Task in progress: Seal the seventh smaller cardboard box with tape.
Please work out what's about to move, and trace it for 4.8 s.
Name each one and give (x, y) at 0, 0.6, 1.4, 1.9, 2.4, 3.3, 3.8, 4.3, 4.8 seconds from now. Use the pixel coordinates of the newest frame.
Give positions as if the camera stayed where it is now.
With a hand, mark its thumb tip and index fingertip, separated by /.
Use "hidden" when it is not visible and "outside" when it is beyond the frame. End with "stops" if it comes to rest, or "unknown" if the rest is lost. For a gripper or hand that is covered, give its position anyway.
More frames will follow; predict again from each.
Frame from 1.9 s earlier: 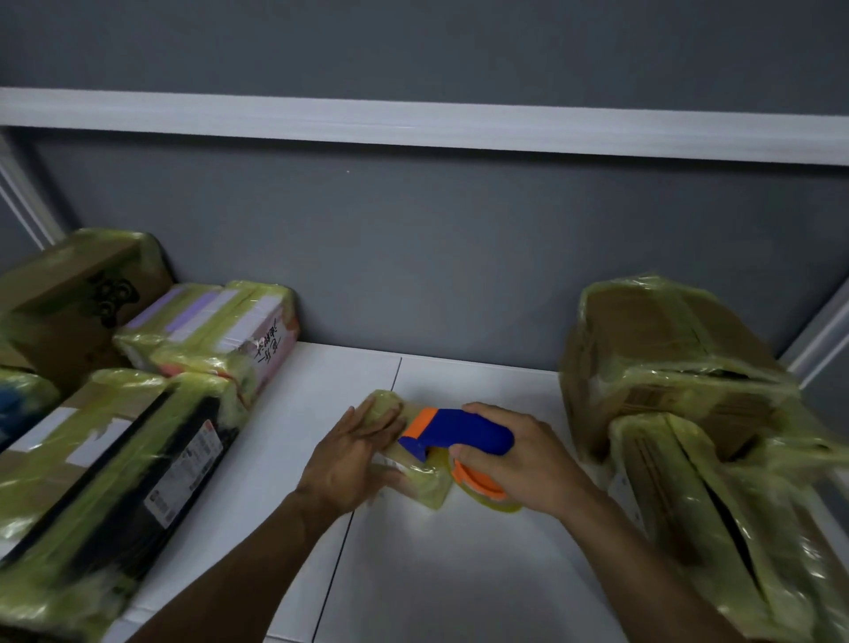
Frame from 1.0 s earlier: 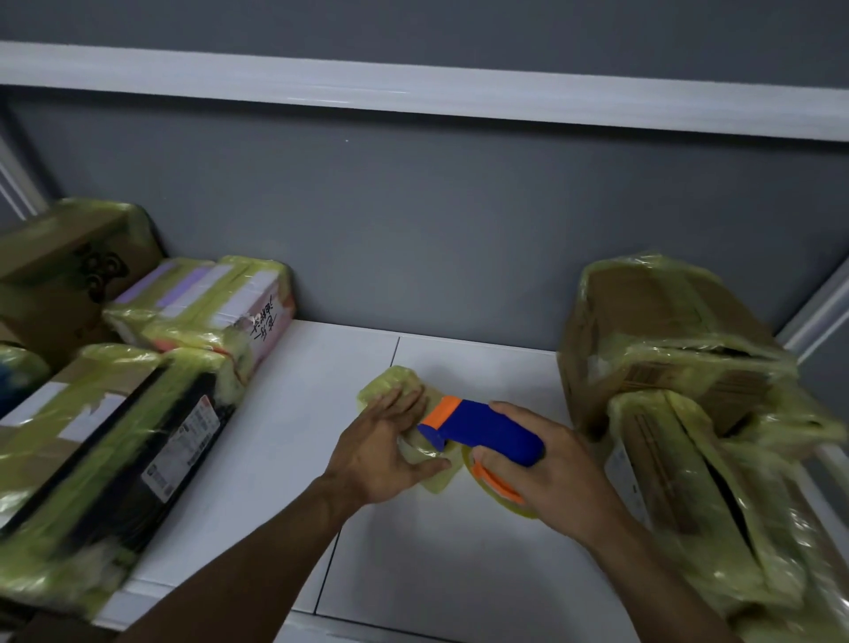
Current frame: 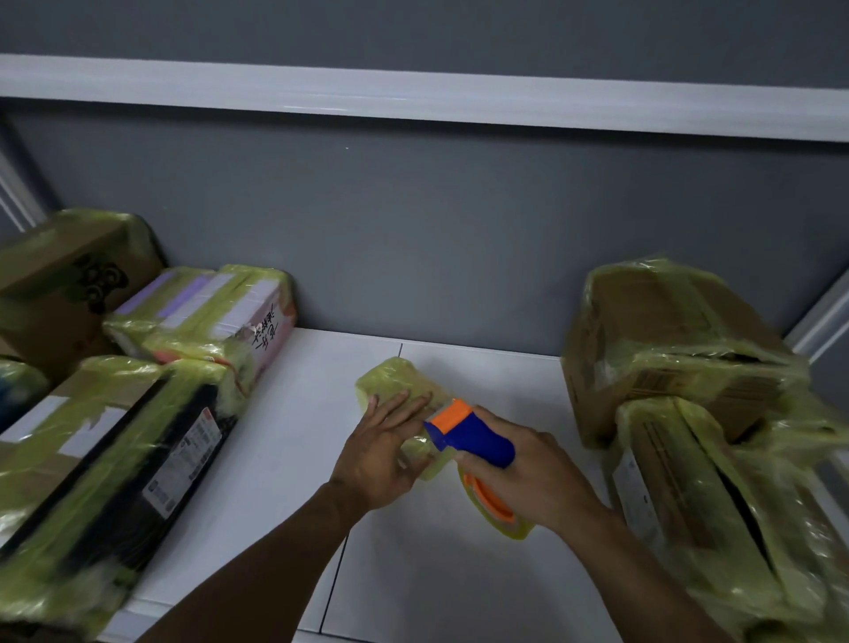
small cardboard box wrapped in yellow tape: (406, 414) (413, 401) (413, 405) (412, 401) (413, 399) (413, 405) (419, 408) (431, 418) (435, 420)
blue and orange tape dispenser: (476, 448) (489, 469) (505, 497) (482, 480) (477, 469) (471, 483) (526, 470) (534, 481) (529, 468)
left hand: (436, 456)/(437, 408) (426, 429)/(435, 392) (448, 427)/(432, 401) (456, 426)/(429, 397) (454, 428)/(432, 394) (444, 433)/(435, 398) (445, 446)/(435, 407) (447, 455)/(442, 404) (447, 430)/(440, 405)
right hand: (462, 452)/(463, 405) (479, 479)/(476, 438) (494, 505)/(497, 453) (467, 478)/(471, 452) (461, 467)/(470, 458) (453, 482)/(466, 457) (508, 467)/(523, 450) (523, 469)/(533, 500) (519, 475)/(539, 488)

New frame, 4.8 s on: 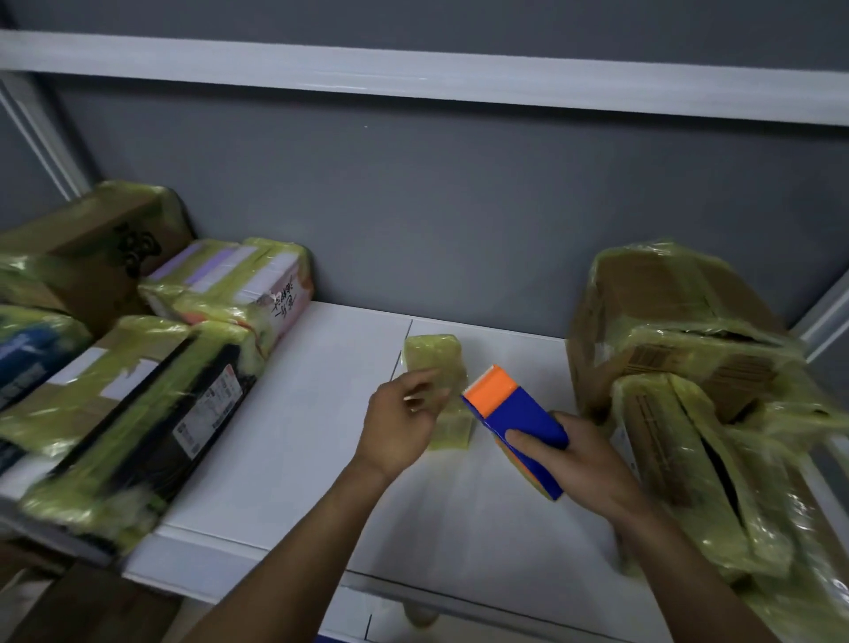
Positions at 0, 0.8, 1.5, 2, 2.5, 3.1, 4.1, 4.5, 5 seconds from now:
blue and orange tape dispenser: (517, 428) (490, 442) (478, 434) (475, 422) (471, 414) (474, 413) (480, 414) (500, 407) (507, 406)
left hand: (443, 391)/(439, 369) (432, 403)/(439, 409) (368, 391)/(371, 398) (383, 401)/(383, 405) (387, 401)/(390, 404) (394, 410)/(375, 388) (422, 416)/(421, 395) (419, 411)/(423, 385) (434, 424)/(439, 405)
right hand: (507, 434)/(526, 447) (482, 467)/(504, 456) (466, 453)/(509, 450) (456, 430)/(510, 428) (446, 426)/(492, 392) (447, 424)/(493, 396) (458, 424)/(499, 400) (482, 419)/(521, 387) (479, 412)/(523, 394)

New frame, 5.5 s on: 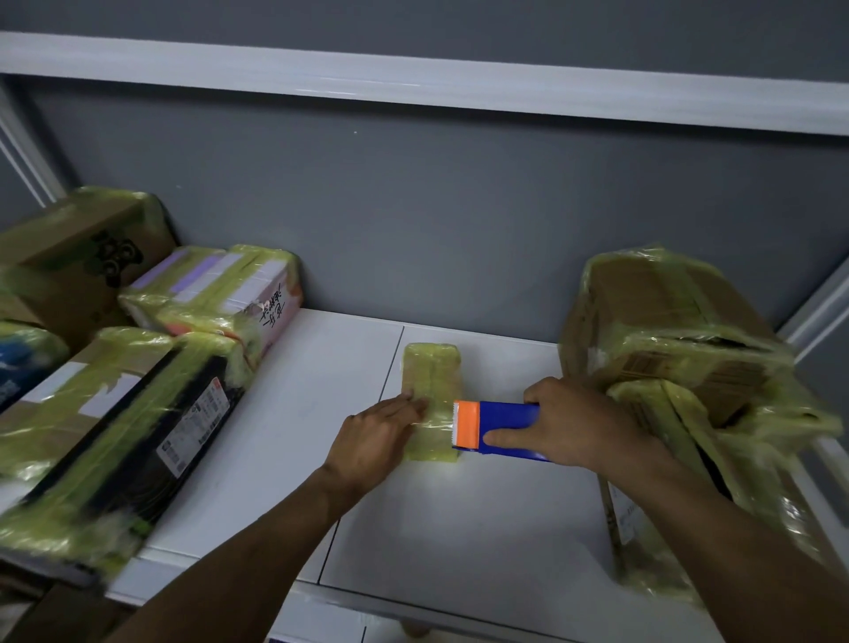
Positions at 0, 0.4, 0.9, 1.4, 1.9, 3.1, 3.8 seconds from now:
blue and orange tape dispenser: (504, 430) (500, 443) (501, 452) (514, 463) (505, 463) (524, 489) (528, 486)
left hand: (410, 434)/(422, 410) (390, 476)/(427, 436) (403, 487)/(431, 446) (411, 471)/(430, 433) (436, 457)/(441, 429) (456, 446)/(441, 429) (451, 443)/(419, 389)
right hand: (485, 440)/(531, 423) (479, 455)/(519, 430) (474, 457)/(515, 442) (492, 462)/(530, 451) (480, 460)/(522, 451) (501, 487)/(549, 502) (504, 480)/(550, 493)

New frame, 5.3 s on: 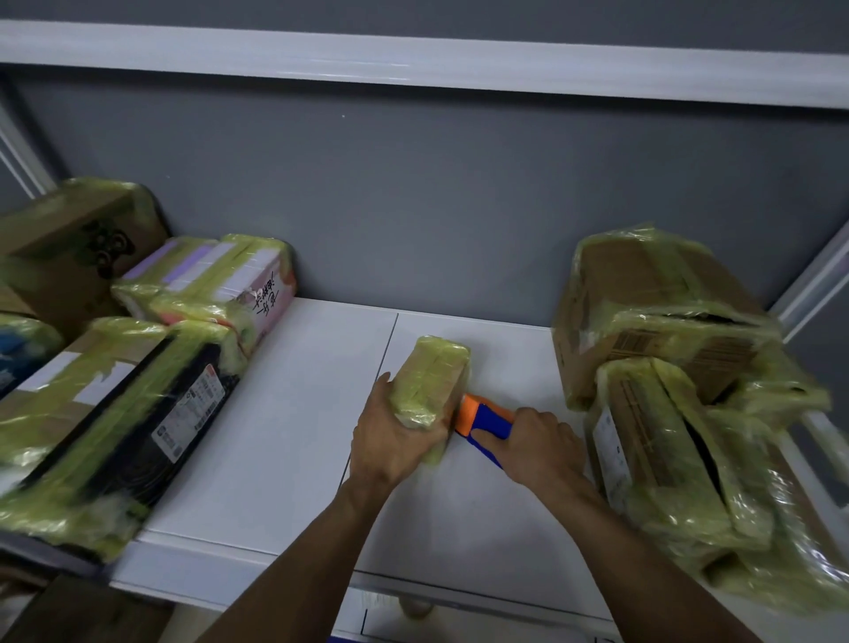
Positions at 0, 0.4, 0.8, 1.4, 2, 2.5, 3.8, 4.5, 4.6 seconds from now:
blue and orange tape dispenser: (496, 430) (520, 417) (535, 424) (538, 422) (520, 427) (496, 460) (467, 459) (444, 435) (452, 436)
left hand: (449, 423)/(405, 385) (447, 422)/(402, 374) (429, 442)/(399, 369) (374, 417)/(409, 358) (433, 435)/(424, 397) (414, 425)/(422, 409) (363, 427)/(364, 422) (359, 421)/(361, 413) (353, 419)/(354, 411)
right hand: (474, 426)/(518, 431) (507, 408)/(534, 435) (525, 416)/(542, 446) (525, 412)/(540, 439) (511, 420)/(537, 453) (482, 462)/(511, 479) (454, 458)/(493, 464) (420, 441)/(465, 419) (430, 443)/(470, 421)

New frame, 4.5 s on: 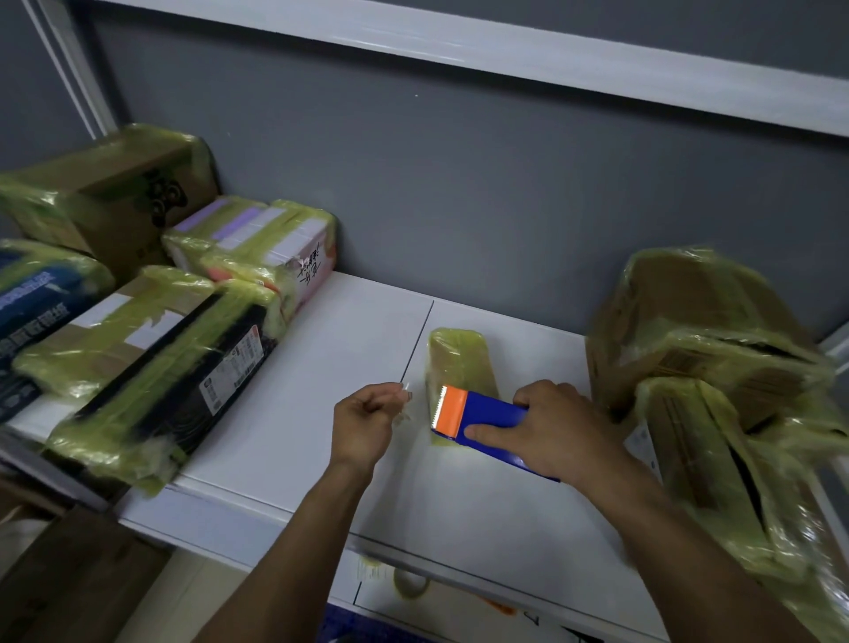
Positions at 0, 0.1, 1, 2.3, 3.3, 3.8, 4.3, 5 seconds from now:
small cardboard box wrapped in yellow tape: (460, 382) (460, 382) (460, 382) (460, 382) (460, 382) (473, 385) stops
blue and orange tape dispenser: (490, 427) (497, 429) (502, 424) (508, 425) (528, 424) (530, 429) (550, 439) (546, 442)
left hand: (399, 401)/(403, 394) (394, 399)/(396, 391) (426, 394)/(431, 390) (443, 417)/(447, 384) (447, 417)/(456, 381) (450, 407)/(457, 394) (456, 408)/(469, 377) (466, 430)/(480, 404)
right hand: (468, 429)/(510, 414) (476, 432)/(515, 417) (475, 428)/(522, 406) (480, 428)/(523, 416) (503, 430)/(545, 412) (503, 432)/(543, 427) (525, 441)/(570, 436) (524, 442)/(567, 441)

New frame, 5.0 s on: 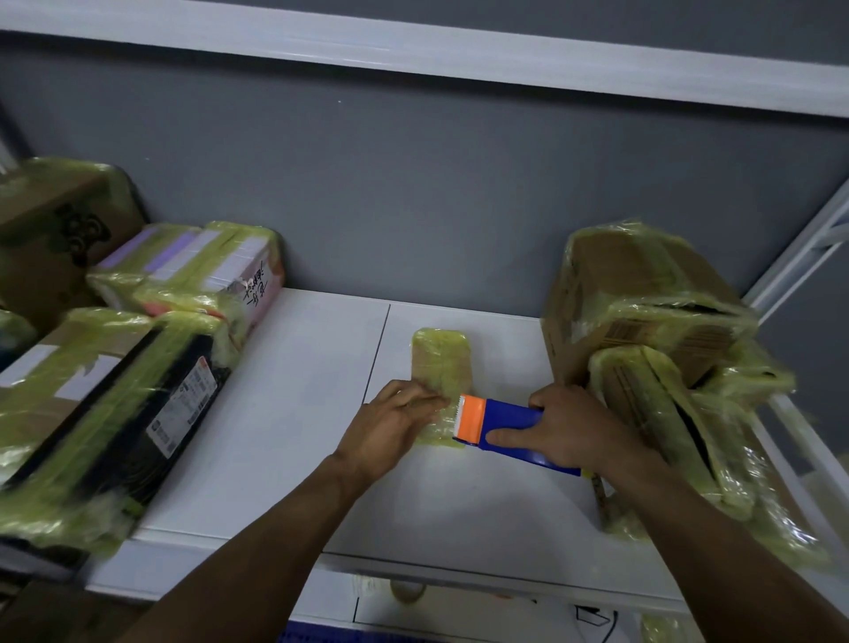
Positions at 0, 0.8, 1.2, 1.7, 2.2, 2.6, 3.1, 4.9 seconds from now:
small cardboard box wrapped in yellow tape: (440, 384) (438, 396) (436, 394) (421, 391) (427, 391) (428, 386) (432, 387) (308, 347)
blue and orange tape dispenser: (511, 430) (514, 449) (510, 452) (523, 452) (518, 455) (492, 448) (487, 447) (404, 374)
left hand: (434, 429)/(444, 401) (413, 440)/(449, 413) (433, 433)/(445, 412) (382, 434)/(425, 411) (434, 432)/(422, 422) (448, 431)/(421, 393) (448, 430)/(403, 376) (320, 376)/(302, 337)
right hand: (489, 433)/(530, 425) (490, 451)/(530, 445) (486, 453)/(526, 449) (502, 456)/(541, 447) (495, 458)/(535, 453) (468, 455)/(510, 447) (465, 450)/(512, 449) (393, 357)/(407, 381)

